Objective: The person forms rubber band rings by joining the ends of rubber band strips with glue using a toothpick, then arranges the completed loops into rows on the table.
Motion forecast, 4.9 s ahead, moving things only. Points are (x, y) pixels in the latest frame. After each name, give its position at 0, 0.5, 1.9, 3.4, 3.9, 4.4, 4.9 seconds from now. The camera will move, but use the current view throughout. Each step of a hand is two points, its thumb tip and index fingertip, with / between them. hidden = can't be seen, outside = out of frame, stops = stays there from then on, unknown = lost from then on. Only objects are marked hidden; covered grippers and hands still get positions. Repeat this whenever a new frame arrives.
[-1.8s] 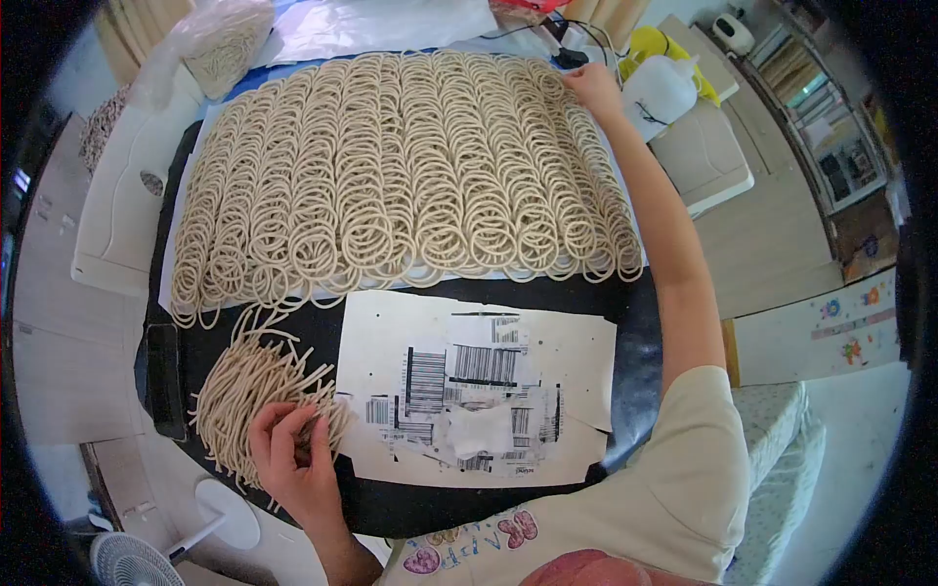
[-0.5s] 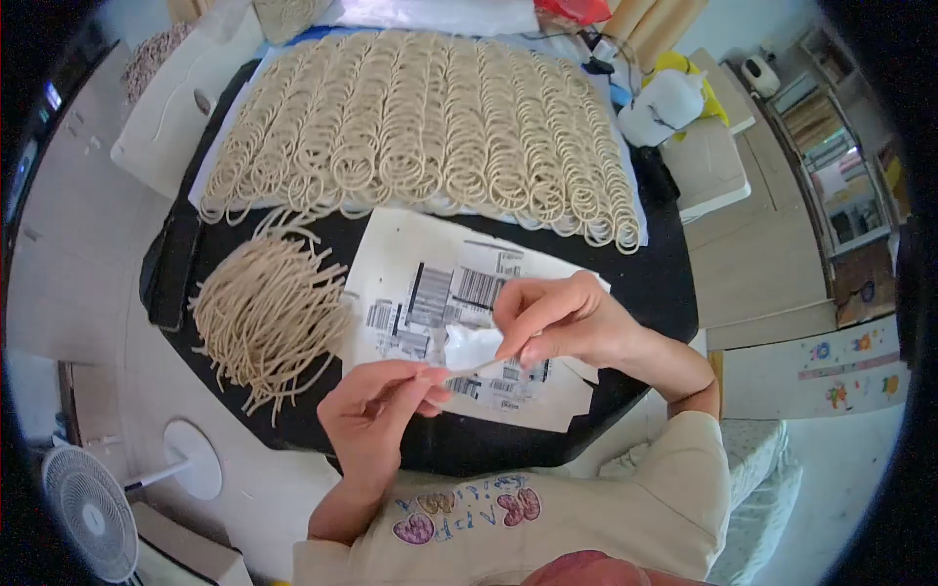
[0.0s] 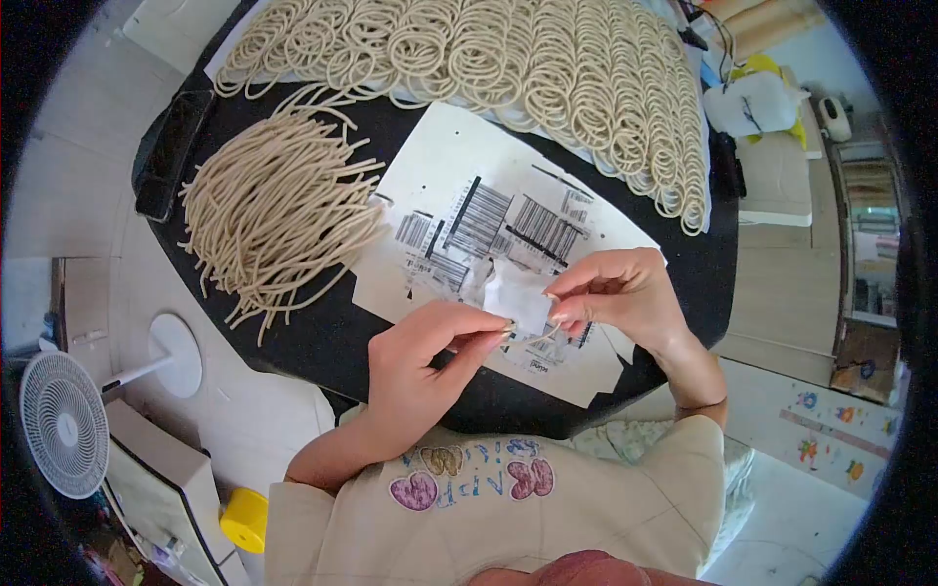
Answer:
beige rubber band strip: (539, 338) (522, 323) (530, 335) (523, 340) (523, 342) (553, 352) (587, 254)
left hand: (492, 338)/(495, 321) (493, 341)/(493, 327) (500, 336)/(503, 318) (499, 333)/(505, 320) (501, 333)/(506, 318) (507, 354)/(514, 334) (444, 300)/(449, 257)
right hand: (561, 309)/(552, 293) (551, 310)/(546, 297) (555, 320)/(536, 306) (551, 325)/(532, 310) (548, 324)/(527, 312) (546, 331)/(531, 320) (607, 218)/(604, 210)

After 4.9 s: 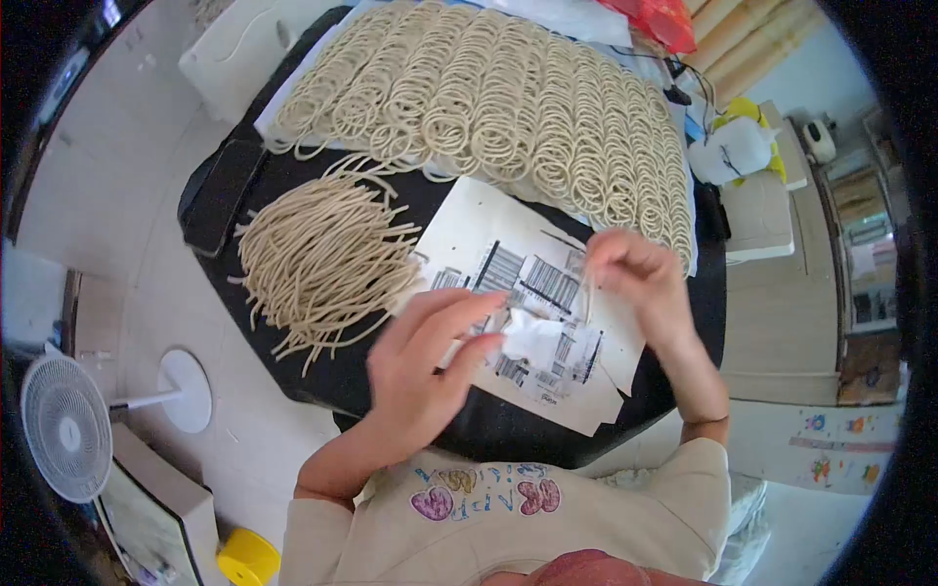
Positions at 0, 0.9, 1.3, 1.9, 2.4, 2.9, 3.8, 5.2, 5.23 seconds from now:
beige rubber band strip: (585, 297) (670, 115) hidden hidden hidden hidden hidden hidden hidden
beige rubber band strip: hidden hidden (385, 312) (560, 366) (557, 374) (545, 369) stops
left hand: (477, 333)/(483, 299) (374, 266)/(371, 252) (369, 303)/(361, 291) (506, 374)/(512, 359) (519, 375)/(521, 362) stops
right hand: (599, 268)/(596, 263) (671, 110)/(675, 112) (625, 148)/(621, 135) (610, 382)/(602, 371) (581, 359)/(576, 348) (570, 354)/(565, 345) (559, 350)/(557, 337) (557, 358)/(544, 346) (557, 358)/(542, 347)

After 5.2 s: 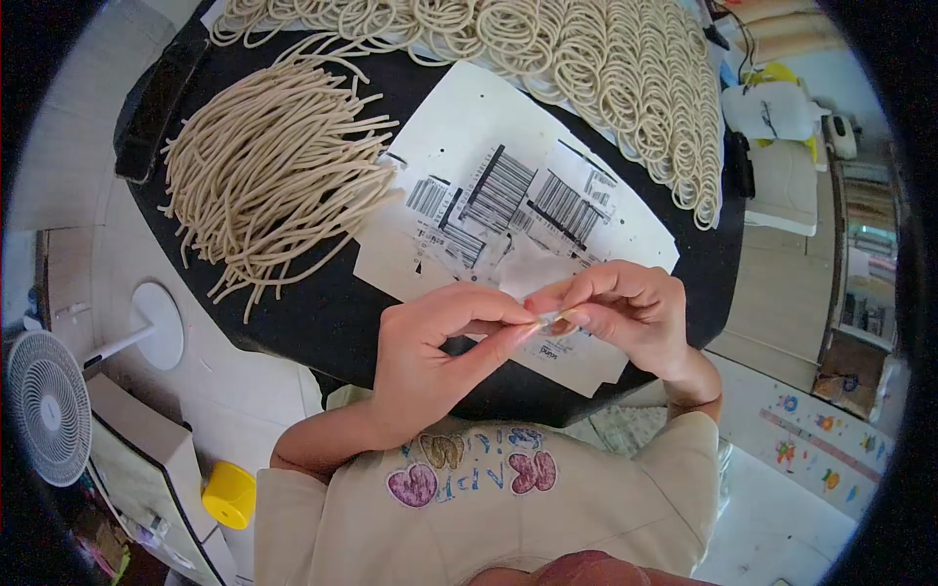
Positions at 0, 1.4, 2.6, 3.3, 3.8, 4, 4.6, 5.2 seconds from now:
beige rubber band strip: (551, 324) (550, 338) (542, 337) (620, 225) (726, 64) (710, 55) hidden hidden
beige rubber band strip: hidden hidden hidden hidden hidden hidden (297, 170) (448, 256)
left hand: (522, 331)/(523, 315) (520, 334)/(527, 317) (517, 339)/(524, 318) (455, 269)/(473, 216) (351, 178)/(345, 154) (348, 170)/(342, 151) (278, 185)/(272, 157) (311, 314)/(318, 299)
right hand: (574, 315)/(558, 299) (571, 321)/(552, 306) (579, 333)/(566, 312) (650, 207)/(646, 194) (728, 53)/(726, 58) (713, 52)/(716, 58) (631, 174)/(634, 161) (437, 332)/(385, 209)

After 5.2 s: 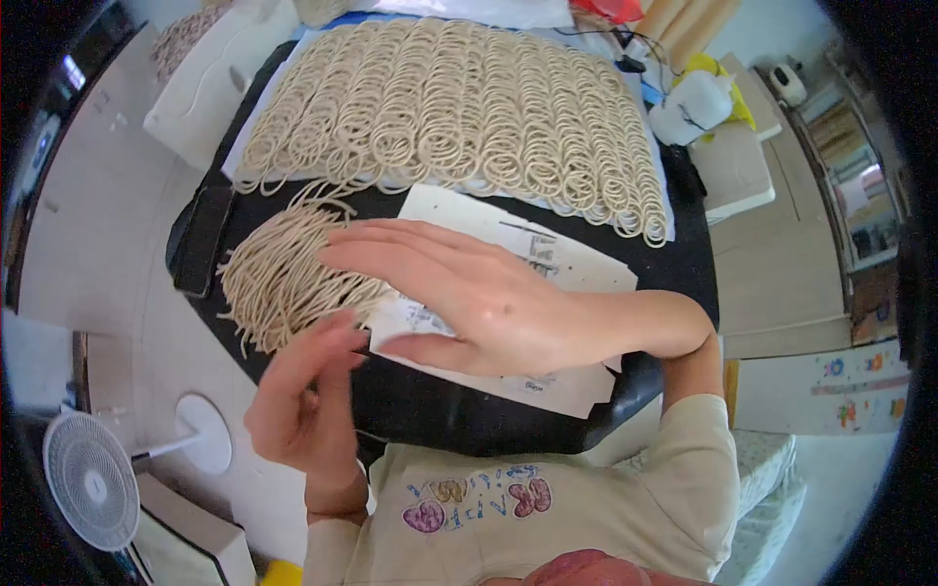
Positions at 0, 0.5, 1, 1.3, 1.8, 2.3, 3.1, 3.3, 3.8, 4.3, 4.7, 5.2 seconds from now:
beige rubber band strip: (409, 313) (514, 349) (519, 354) (515, 353) (512, 350) (510, 348) (509, 350) (511, 355) (517, 358) (515, 362) (514, 361) (504, 361)
left hand: (335, 346)/(337, 335) (436, 359)/(424, 325) (490, 372)/(492, 355) (490, 372)/(494, 354) (490, 370)/(488, 356) (489, 370)/(487, 358) (490, 372)/(487, 361) (488, 371)/(486, 358) (491, 368)/(491, 354) (489, 367)/(491, 353) (490, 366)/(490, 353) (484, 359)/(481, 346)
right hand: (397, 345)/(352, 283) (560, 337)/(546, 325) (536, 341)/(528, 327) (531, 338)/(521, 327) (528, 335)/(521, 321) (528, 334)/(522, 319) (525, 334)/(521, 321) (526, 339)/(520, 329) (528, 343)/(515, 341) (526, 344)/(515, 342) (527, 345)/(510, 340) (521, 348)/(505, 334)

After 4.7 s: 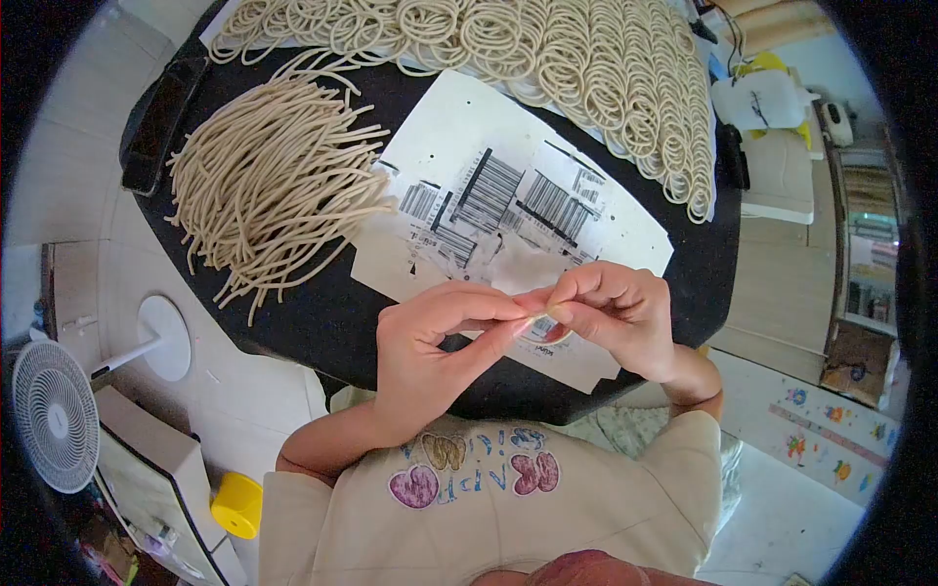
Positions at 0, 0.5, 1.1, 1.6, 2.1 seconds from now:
beige rubber band strip: (544, 328) (532, 326) (548, 357) (630, 219) (704, 60)
left hand: (512, 327)/(517, 312) (506, 318)/(508, 302) (510, 344)/(515, 321) (418, 259)/(438, 220) (365, 224)/(371, 194)
right hand: (564, 310)/(543, 298) (556, 312)/(539, 290) (541, 319)/(525, 308) (655, 194)/(651, 187) (710, 53)/(711, 58)

